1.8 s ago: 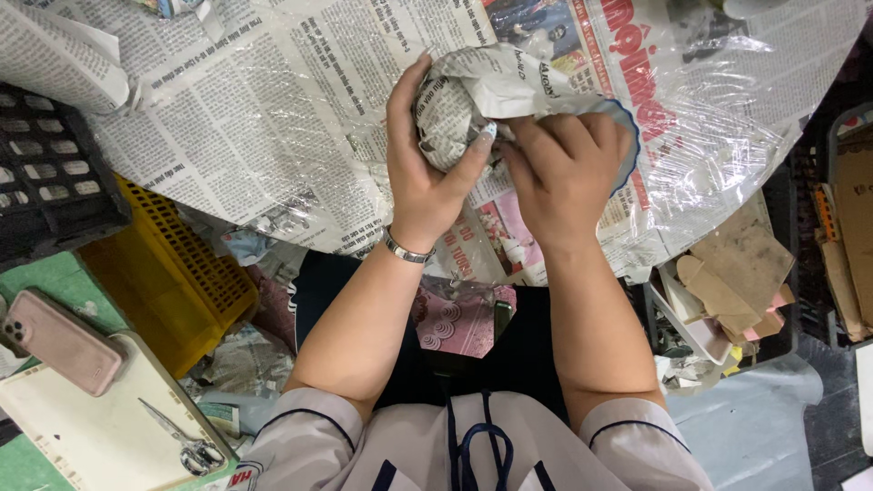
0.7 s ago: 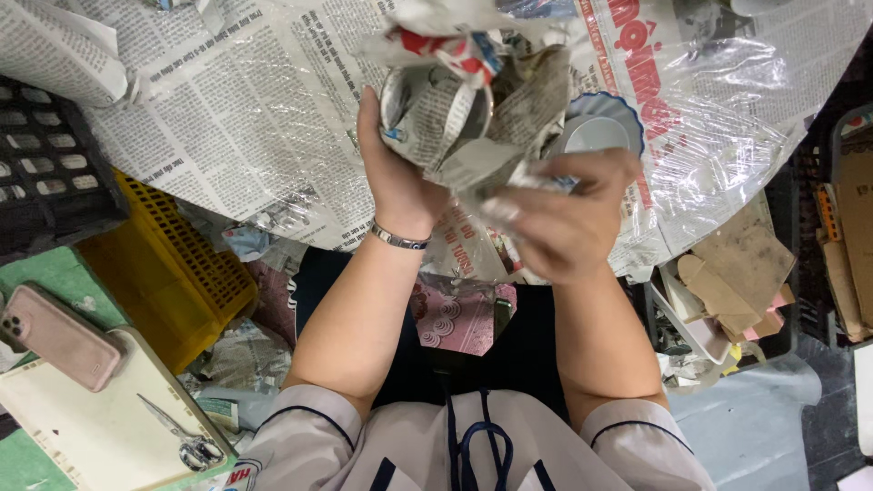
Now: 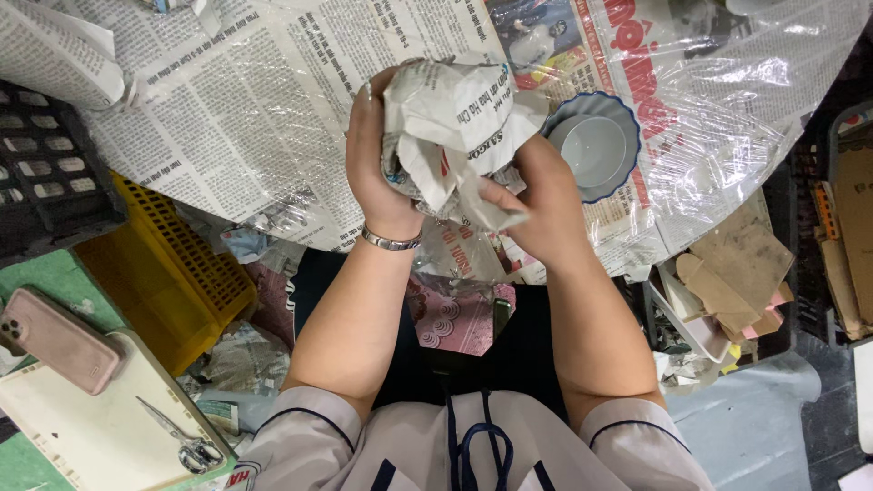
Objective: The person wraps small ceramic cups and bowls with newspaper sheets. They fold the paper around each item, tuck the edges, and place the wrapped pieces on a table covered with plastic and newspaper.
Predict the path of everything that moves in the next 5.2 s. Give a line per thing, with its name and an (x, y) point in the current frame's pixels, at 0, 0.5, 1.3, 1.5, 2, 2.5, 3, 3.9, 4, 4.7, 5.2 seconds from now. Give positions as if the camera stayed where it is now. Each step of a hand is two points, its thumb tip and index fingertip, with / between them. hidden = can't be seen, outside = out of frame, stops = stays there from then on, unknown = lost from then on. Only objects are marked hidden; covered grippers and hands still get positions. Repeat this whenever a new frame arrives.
crumpled newspaper sheet with red and blue print: (457, 130) (465, 111) (461, 97) (478, 100) (575, 241) (607, 390) (568, 402) (580, 386) (556, 392) (632, 368) (498, 409)
smaller crumpled newspaper piece: hidden hidden hidden hidden hidden hidden hidden hidden hidden (529, 393) (596, 442)
left hand: (360, 106)/(397, 74) (378, 117)/(377, 86) (337, 85)/(350, 61) (354, 77)/(370, 54) (522, 174)/(542, 134) (572, 453)/(568, 370) (533, 366)/(532, 348) (534, 399)/(528, 368) (548, 441)/(564, 423) (543, 357)/(528, 291) (530, 418)/(563, 398)
right hand: (480, 185)/(496, 137) (499, 153)/(512, 119) outside outside (655, 228)/(683, 157) (633, 413)/(667, 398) (630, 395)/(635, 380) (641, 353)/(643, 334) (618, 352)/(621, 339) (686, 341)/(691, 332) (530, 405)/(527, 356)

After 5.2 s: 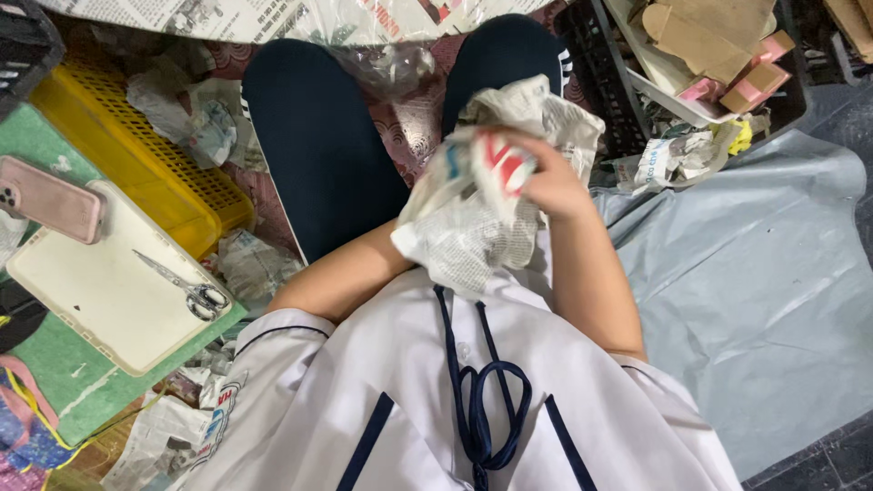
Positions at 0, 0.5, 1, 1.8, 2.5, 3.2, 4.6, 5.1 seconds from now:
crumpled newspaper sheet with red and blue print: (471, 205) (534, 150) (516, 143) (495, 147) (511, 180) (506, 128) (502, 179) (503, 181)
smaller crumpled newspaper piece: (539, 116) hidden hidden (486, 71) (486, 71) (486, 71) hidden hidden
left hand: (515, 222)/(542, 179) (492, 219)/(517, 173) (508, 187)/(517, 175) (445, 140)/(477, 133) (433, 204)/(475, 196) (438, 138)/(406, 119) (470, 226)/(491, 207) (461, 212)/(479, 206)
right hand: (500, 182)/(492, 143) (552, 143)/(564, 89) (533, 139)/(564, 89) (567, 151)/(542, 133) (562, 211)/(540, 192) (555, 144)/(571, 156) (551, 203)/(531, 163) (536, 204)/(522, 195)

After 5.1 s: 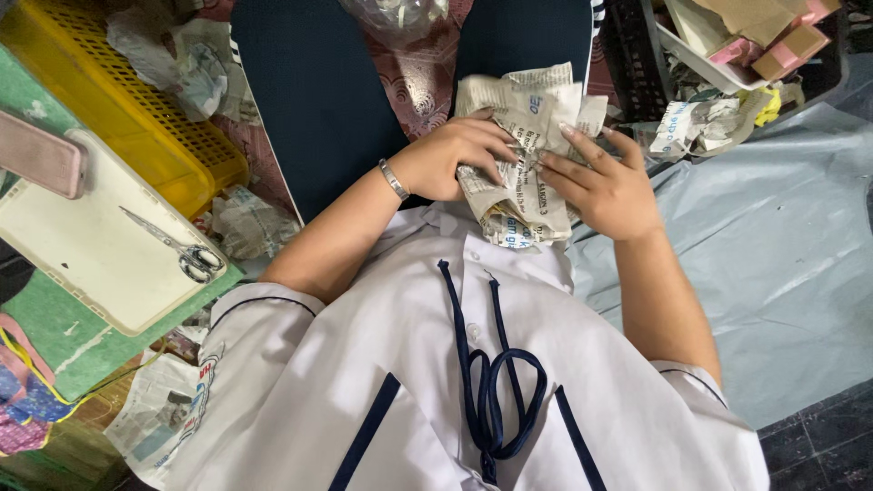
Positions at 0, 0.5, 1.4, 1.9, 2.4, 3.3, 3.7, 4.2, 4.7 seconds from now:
crumpled newspaper sheet with red and blue print: (525, 157) (528, 111) outside outside outside outside outside outside outside
left hand: (476, 188)/(497, 184) (485, 103)/(469, 107) outside outside outside outside outside outside outside
right hand: (558, 185)/(544, 174) (563, 122)/(575, 138) outside outside outside outside outside outside outside

